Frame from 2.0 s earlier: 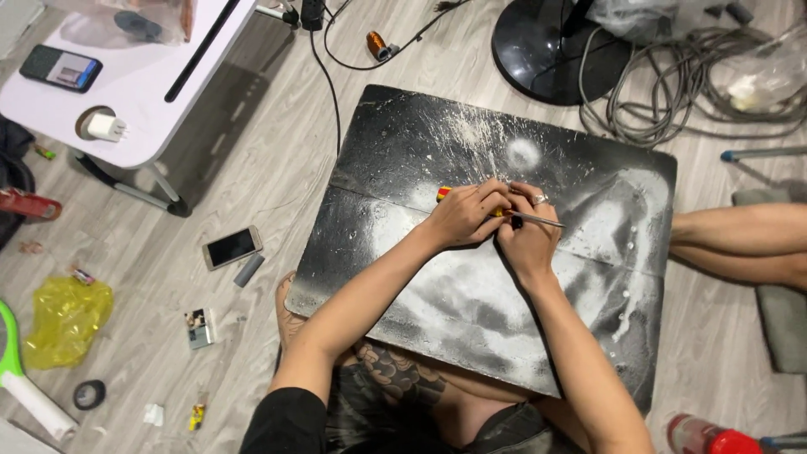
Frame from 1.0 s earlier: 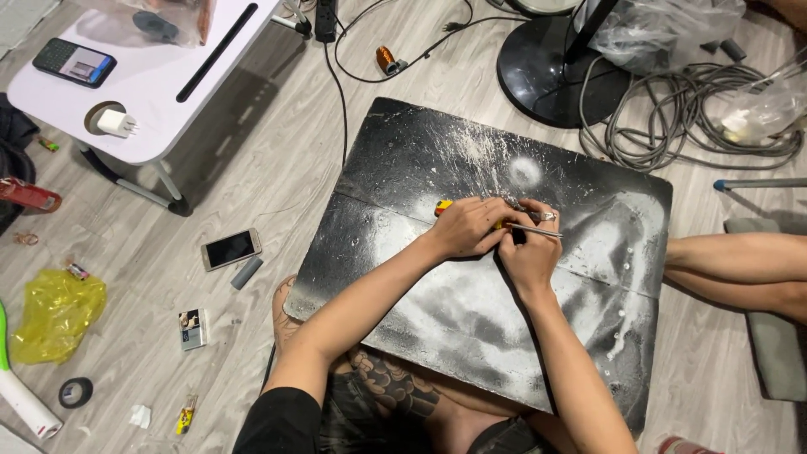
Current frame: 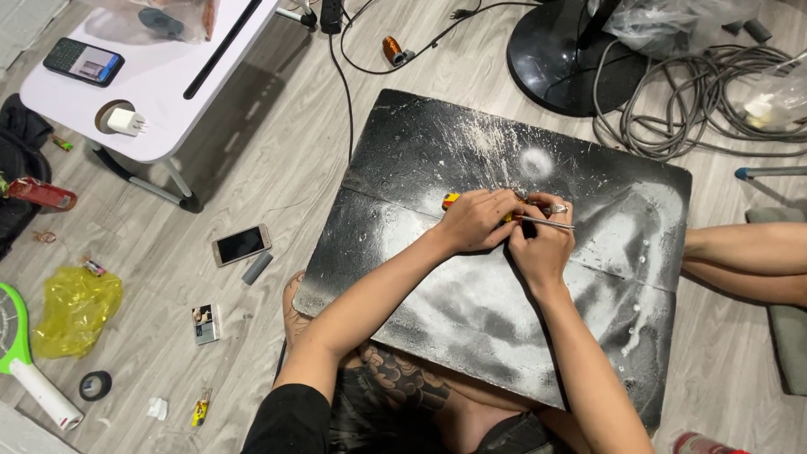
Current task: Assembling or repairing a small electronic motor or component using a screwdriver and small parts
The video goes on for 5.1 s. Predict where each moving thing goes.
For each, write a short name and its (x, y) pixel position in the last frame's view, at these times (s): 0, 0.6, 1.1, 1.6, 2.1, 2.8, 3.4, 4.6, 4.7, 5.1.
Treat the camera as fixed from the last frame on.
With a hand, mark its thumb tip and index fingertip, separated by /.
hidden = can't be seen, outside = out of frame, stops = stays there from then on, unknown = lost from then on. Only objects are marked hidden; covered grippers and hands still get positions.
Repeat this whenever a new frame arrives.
yellow and red screwdriver: (508, 216) (508, 215) (509, 216) (513, 207) (503, 207) (487, 228) stops
white plug charger: (125, 122) (125, 122) (125, 122) (125, 122) (125, 122) (125, 122) (137, 119) hidden hidden (358, 72)
left hand: (518, 220)/(520, 212) (519, 220)/(518, 212) (521, 219)/(518, 210) (523, 211)/(524, 201) (516, 201)/(517, 202) (486, 165)/(503, 172) (165, 143)/(142, 114) (357, 178)/(351, 185) (358, 182)/(354, 189) (341, 84)/(327, 76)
right hand: (517, 225)/(517, 215) (519, 226)/(517, 214) (520, 225)/(519, 214) (516, 217)/(518, 215) (516, 219)/(519, 218) (495, 224)/(480, 226) (485, 229)/(473, 222) (492, 224)/(480, 226) (492, 225)/(480, 227) (489, 233)/(478, 225)

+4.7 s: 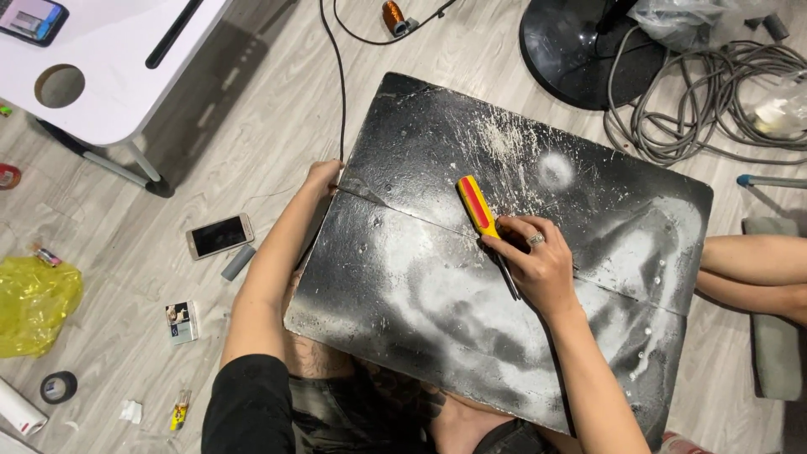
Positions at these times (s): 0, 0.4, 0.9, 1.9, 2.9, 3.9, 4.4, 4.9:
yellow and red screwdriver: (492, 237) (490, 237) (494, 233) (513, 218) (516, 228) (508, 222) (511, 233) (509, 239)
left hand: (342, 164)/(337, 170) (325, 54)/(307, 42) (383, 97)/(393, 79) (519, 232)/(525, 205) (522, 234)/(525, 218) (519, 228)/(518, 221) (522, 243)/(520, 228) (522, 249)/(521, 235)
right hand: (498, 236)/(486, 238) (493, 243)/(484, 235) (498, 238)/(489, 230) (521, 220)/(523, 216) (532, 226)/(527, 220) (534, 218)/(536, 212) (535, 216)/(540, 216) (542, 228)/(544, 231)

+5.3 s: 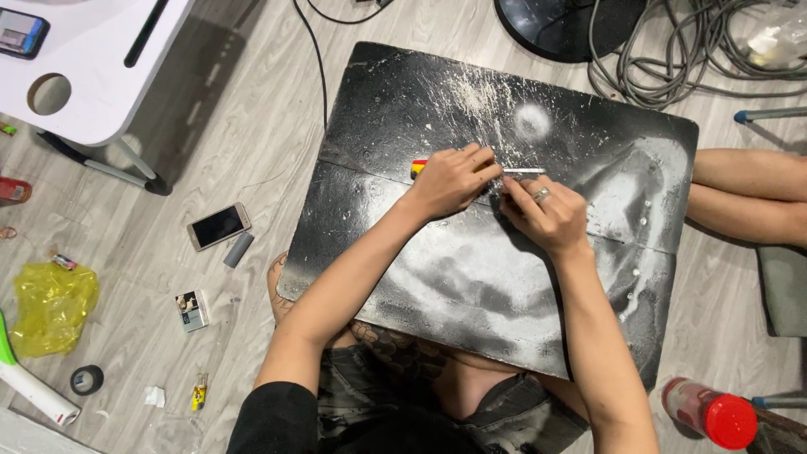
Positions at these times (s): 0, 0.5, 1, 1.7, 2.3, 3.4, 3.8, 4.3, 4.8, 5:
yellow and red screwdriver: (479, 170) (473, 153) (463, 147) (472, 158) (479, 156) (482, 179) (493, 194) (497, 191) (499, 189) (501, 183)
orange metal tattoo pen body: hidden (508, 188) (515, 178) (554, 196) (568, 201) stops
left hand: (490, 174)/(491, 170) (481, 155)/(485, 155) (471, 145)/(476, 145) (483, 157)/(485, 160) (488, 158)/(493, 158) (492, 181)/(496, 174) (505, 200)/(503, 191) (498, 193)/(505, 184) (495, 191)/(502, 175) (498, 188)/(510, 170)
right hand: (507, 192)/(511, 184) (491, 193)/(500, 179) (501, 177)/(521, 151) (530, 173)/(529, 159) (501, 194)/(493, 164) (496, 184)/(492, 192) (509, 183)/(501, 178) (517, 174)/(504, 169) (512, 178)/(518, 178) (513, 178)/(516, 178)

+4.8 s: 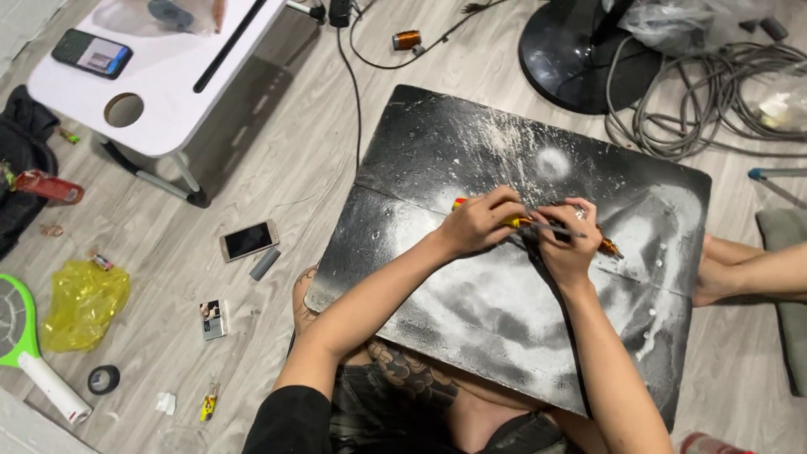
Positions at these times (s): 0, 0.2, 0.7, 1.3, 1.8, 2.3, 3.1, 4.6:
orange metal tattoo pen body: (595, 237) (595, 237) (592, 227) (583, 226) (584, 225) (581, 221) (573, 225) (562, 216)
left hand: (516, 222)/(524, 207) (521, 217)/(533, 202) (505, 216)/(521, 194) (497, 214)/(528, 201) (517, 210)/(531, 199) (521, 226)/(529, 198) (504, 218)/(512, 211) (521, 219)/(527, 207)
right hand: (533, 210)/(539, 211) (535, 210)/(538, 211) (521, 217)/(523, 212) (515, 218)/(514, 214) (526, 214)/(529, 207) (528, 219)/(533, 212) (523, 223)/(528, 219) (521, 219)/(526, 221)

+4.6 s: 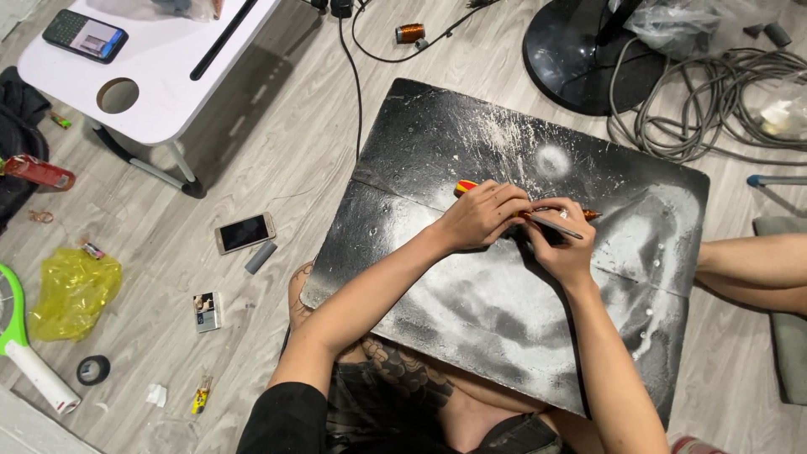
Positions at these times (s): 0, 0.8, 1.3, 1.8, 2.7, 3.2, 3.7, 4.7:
yellow and red screwdriver: (518, 212) (517, 213) (518, 212) (512, 216) (489, 190) (459, 158) (479, 205) (416, 155)
orange metal tattoo pen body: (565, 214) (564, 212) (565, 211) (562, 213) (551, 203) (539, 210) (528, 208) (566, 198)
left hand: (524, 217)/(530, 205) (522, 218)/(530, 206) (523, 217)/(529, 206) (525, 220)/(524, 213) (498, 184)/(499, 186) (467, 149)/(469, 153) (511, 212)/(516, 187) (434, 124)/(435, 124)
right hand: (523, 217)/(528, 219) (524, 214)/(526, 217) (524, 214)/(526, 217) (522, 220)/(521, 215) (535, 203)/(547, 188) (525, 211)/(535, 191) (531, 210)/(528, 193) (547, 200)/(566, 182)

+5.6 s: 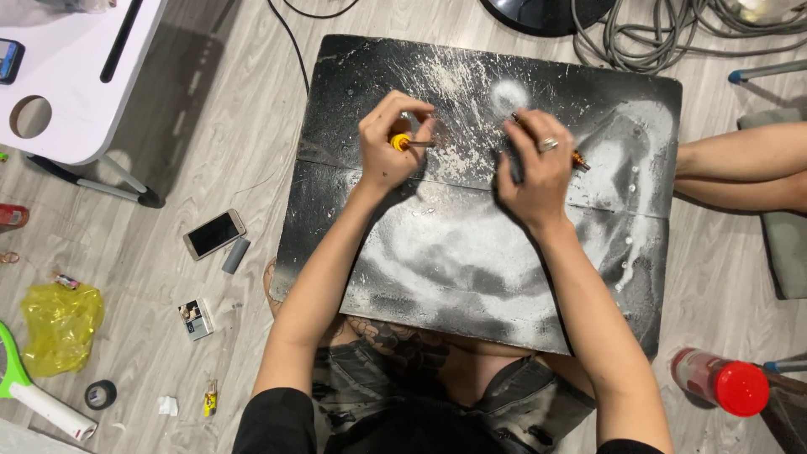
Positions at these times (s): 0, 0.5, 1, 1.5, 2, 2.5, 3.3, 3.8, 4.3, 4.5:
yellow and red screwdriver: (403, 141) (451, 180) stops
small metal motor component: (410, 115) (479, 165) (481, 163) (487, 162) stops
left hand: (433, 115)/(434, 106) (479, 164)/(479, 154) (475, 162)/(465, 165) (477, 166)/(473, 165) (477, 170)/(475, 167) stops
right hand: (500, 145)/(499, 122) (482, 167)/(481, 159) (485, 157)/(485, 155) (494, 149)/(491, 147) (498, 158)/(494, 157) (493, 158)/(490, 158) stops

